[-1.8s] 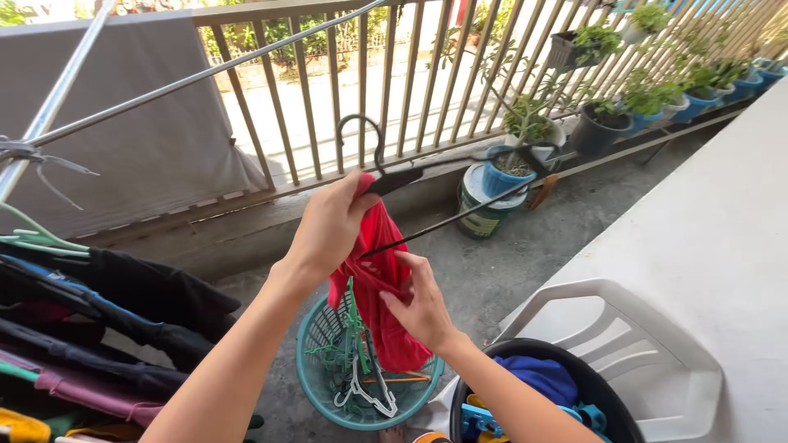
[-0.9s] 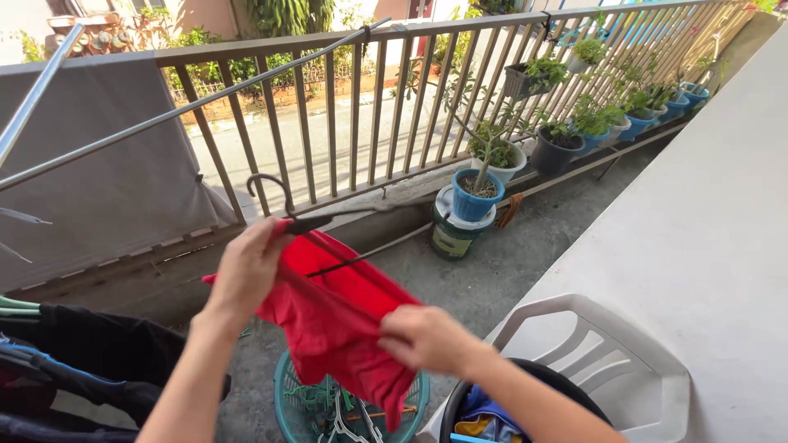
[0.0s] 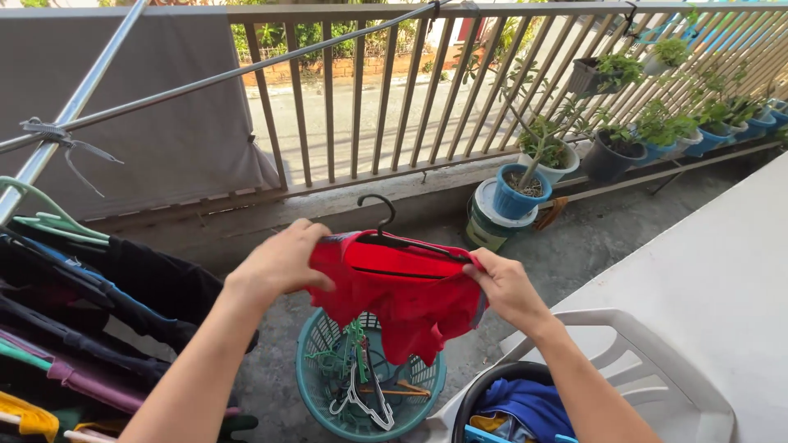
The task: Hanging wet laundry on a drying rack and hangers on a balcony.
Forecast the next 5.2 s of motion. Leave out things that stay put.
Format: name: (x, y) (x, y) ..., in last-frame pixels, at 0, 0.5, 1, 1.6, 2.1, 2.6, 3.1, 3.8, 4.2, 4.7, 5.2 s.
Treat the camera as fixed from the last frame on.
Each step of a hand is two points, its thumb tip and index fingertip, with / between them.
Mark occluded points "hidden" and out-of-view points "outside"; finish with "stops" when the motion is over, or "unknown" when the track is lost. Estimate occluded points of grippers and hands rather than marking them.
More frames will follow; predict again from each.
red shirt: (400, 293) (407, 306) (382, 280) (135, 212) (315, 333) stops
black plastic hanger: (384, 242) (406, 274) (396, 216) (86, 163) hidden hidden hidden hidden hidden hidden hidden
blue clip hanger: (492, 436) (492, 436) (492, 436) (492, 436) (492, 436) (492, 436) outside outside outside (602, 438) (602, 438)
pink clip hanger: hidden hidden hidden hidden hidden outside outside outside outside outside (625, 426)
blue and yellow jersey: (489, 422) (489, 422) (489, 422) (489, 422) (489, 422) (489, 422) (489, 422) outside (476, 432) (475, 376) (498, 368)
blue garment with white stitching: (523, 404) (523, 404) (523, 404) (523, 404) (523, 404) (523, 404) (523, 404) (548, 419) (518, 351) (437, 335) (440, 334)
pale gray-blue garment: hidden hidden hidden hidden hidden (510, 437) (510, 437) outside (500, 369) (504, 300) (532, 286)
left hand: (330, 275)/(329, 235) (346, 264)/(353, 265) (265, 255)/(264, 221) (207, 305)/(180, 282) (230, 306)/(222, 288) (410, 401)/(416, 385) outside (526, 436)/(520, 440) (455, 372)/(461, 371) (486, 349)/(493, 346) (489, 341)/(498, 340)
right hand: (464, 267)/(460, 264) (459, 248)/(441, 245) (476, 244)/(470, 247) (175, 189)/(173, 188) (252, 271)/(262, 243) outside outside outside outside outside (525, 402)/(515, 392)

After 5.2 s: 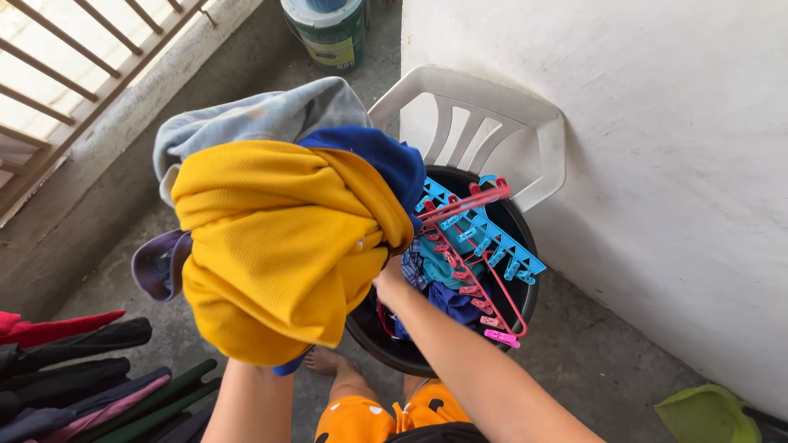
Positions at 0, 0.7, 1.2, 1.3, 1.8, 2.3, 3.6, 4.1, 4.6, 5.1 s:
pink clip hanger: (462, 206) (473, 234) (516, 275) (499, 267) (464, 207) stops
blue and yellow jersey: (289, 240) (400, 298) (367, 338) (357, 348) (393, 292) (275, 322) (49, 384) (92, 371) (124, 361) (173, 359)
blue garment with white stitching: (160, 265) (332, 241) (329, 253) (331, 259) hidden hidden (350, 254) stops
pale gray-blue garment: (252, 123) (378, 246) (383, 270) (387, 270) hidden hidden hidden hidden hidden hidden
white plastic hanger: (290, 289) (290, 289) (290, 289) (290, 289) (290, 289) (290, 289) (290, 289) (290, 289) (245, 274) (247, 257)
black plastic hanger: hidden hidden hidden hidden hidden hidden (254, 266) (254, 266) (254, 266) (213, 271)
left hand: (231, 231)/(257, 217) (367, 257)/(379, 261) (340, 307)/(345, 300) (371, 307)/(377, 289) (245, 289)/(258, 253) outside (58, 437)/(27, 432) unknown
right hand: (370, 238)/(371, 227) (519, 293)/(520, 238) (540, 292)/(528, 281) (516, 286)/(531, 257) (537, 239)/(534, 230) (443, 240)/(403, 222) (104, 357)/(79, 350) (305, 307)/(293, 295) (275, 275)/(276, 269) (277, 255)/(281, 255)

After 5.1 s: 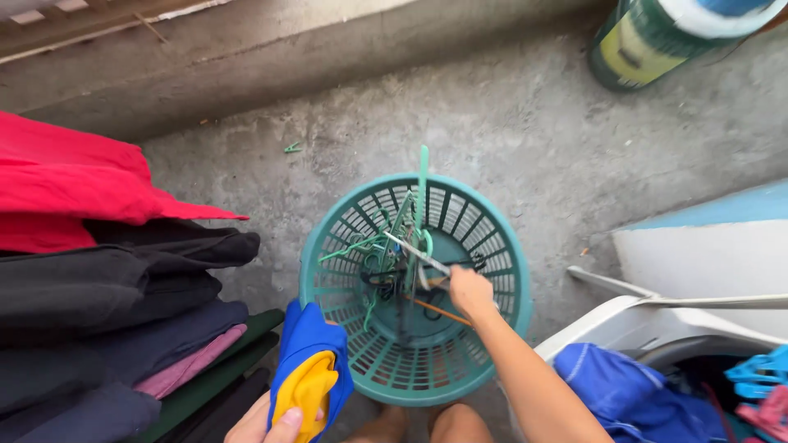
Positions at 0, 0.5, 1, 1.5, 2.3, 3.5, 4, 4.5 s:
blue and yellow jersey: (308, 375) outside (320, 433) (326, 442) outside outside outside outside
white plastic hanger: (421, 256) (559, 360) outside (539, 409) (630, 301) hidden hidden hidden
green clip hanger: (421, 209) (489, 251) (535, 319) (569, 295) (502, 244) (418, 285) stops
black plastic hanger: (422, 291) (409, 316) (414, 400) (415, 387) (414, 363) hidden hidden hidden
left hand: (291, 411)/(302, 382) outside (497, 440)/(435, 343) (480, 416)/(470, 372) (406, 371)/(419, 347) unknown
right hand: (455, 278)/(457, 279) (643, 419)/(662, 421) outside outside (702, 400)/(684, 403) outside unknown

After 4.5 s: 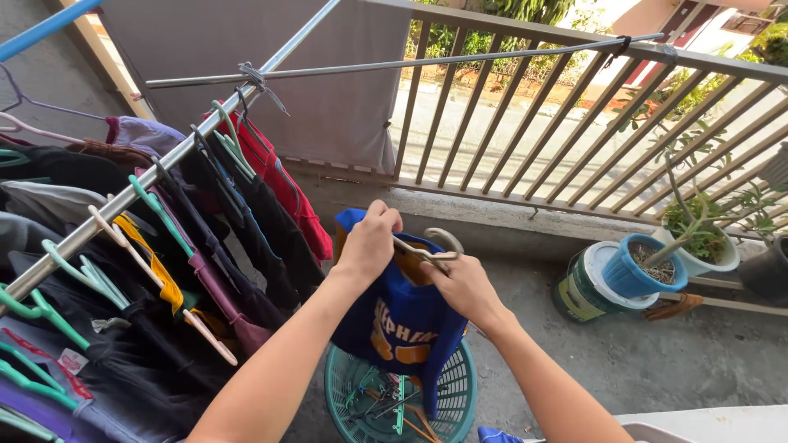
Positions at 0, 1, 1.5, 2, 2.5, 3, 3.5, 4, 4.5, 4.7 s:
blue and yellow jersey: (400, 314) (243, 105) (271, 225) stops
blue garment with white stitching: (496, 436) (496, 436) (496, 436) (496, 436) outside outside (418, 431) outside outside outside
white plastic hanger: (425, 252) (280, 139) (310, 163) stops
left hand: (386, 228)/(395, 227) (291, 169)/(292, 163) (371, 222)/(374, 217) (458, 422)/(460, 413) outside outside (424, 442)/(425, 402) outside/(451, 426) outside outside
right hand: (425, 265)/(431, 267) (266, 114)/(271, 114) (396, 290)/(408, 279) outside outside outside outside outside outside outside

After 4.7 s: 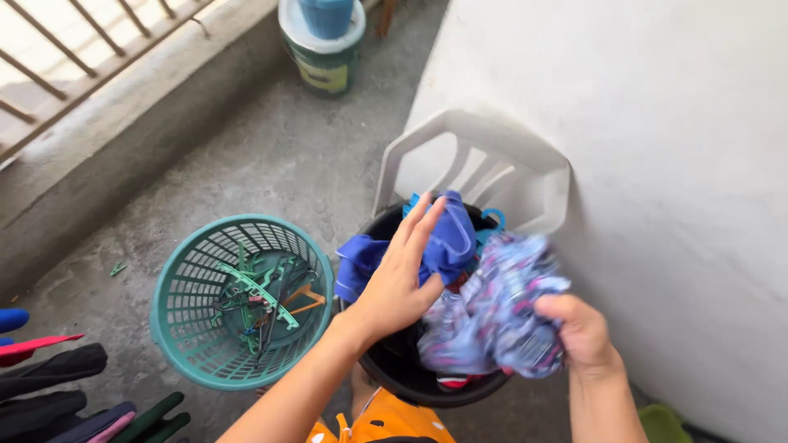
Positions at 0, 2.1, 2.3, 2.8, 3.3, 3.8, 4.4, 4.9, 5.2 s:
green clip hanger: (259, 293) (259, 293) (212, 264) (180, 289) (138, 331) hidden hidden (85, 425) (85, 425)
blue and purple plaid shorts: (505, 308) (186, 421) (179, 390) (213, 350) (224, 337) (173, 395) (1, 419) outside outside
black plastic hanger: (273, 308) (293, 295) (272, 271) (254, 249) (312, 202) (286, 266) (190, 178) (89, 278) (62, 289)
black plastic hanger: hidden hidden (254, 295) (244, 305) (262, 235) (240, 285) (124, 336) stops
right hand: (546, 308)/(509, 287) (282, 319)/(284, 327) (279, 311)/(287, 315) (284, 321)/(289, 316) (307, 271)/(306, 284) (294, 283)/(291, 288) (195, 260)/(178, 267) (128, 301)/(126, 304) (196, 287)/(201, 297)

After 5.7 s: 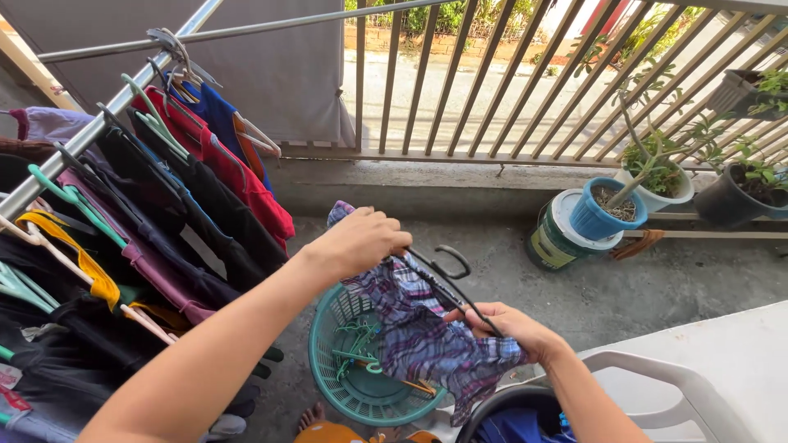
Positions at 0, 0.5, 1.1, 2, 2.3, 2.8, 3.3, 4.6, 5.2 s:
blue garment with white stitching: (517, 428) (517, 428) (517, 428) (517, 428) hidden hidden hidden outside (502, 439)
blue and purple plaid shorts: (425, 326) (425, 260) (413, 246) (445, 233) (419, 219) (319, 169) (252, 101) hidden hidden
black plastic hanger: (437, 281) (445, 231) (433, 193) (457, 182) (414, 161) (311, 102) (211, 53) hidden hidden
left hand: (398, 251)/(404, 238) (397, 219)/(415, 213) (364, 174)/(367, 166) (376, 201)/(374, 188) (357, 228)/(357, 217) (292, 224)/(294, 219) (282, 193)/(285, 189) outside (548, 411)/(553, 424)
right hand: (469, 314)/(449, 320) (498, 275)/(517, 250) (523, 225)/(515, 215) (527, 227)/(522, 218) (480, 201)/(476, 192) (365, 146)/(362, 140) (274, 91)/(273, 81) outside outside

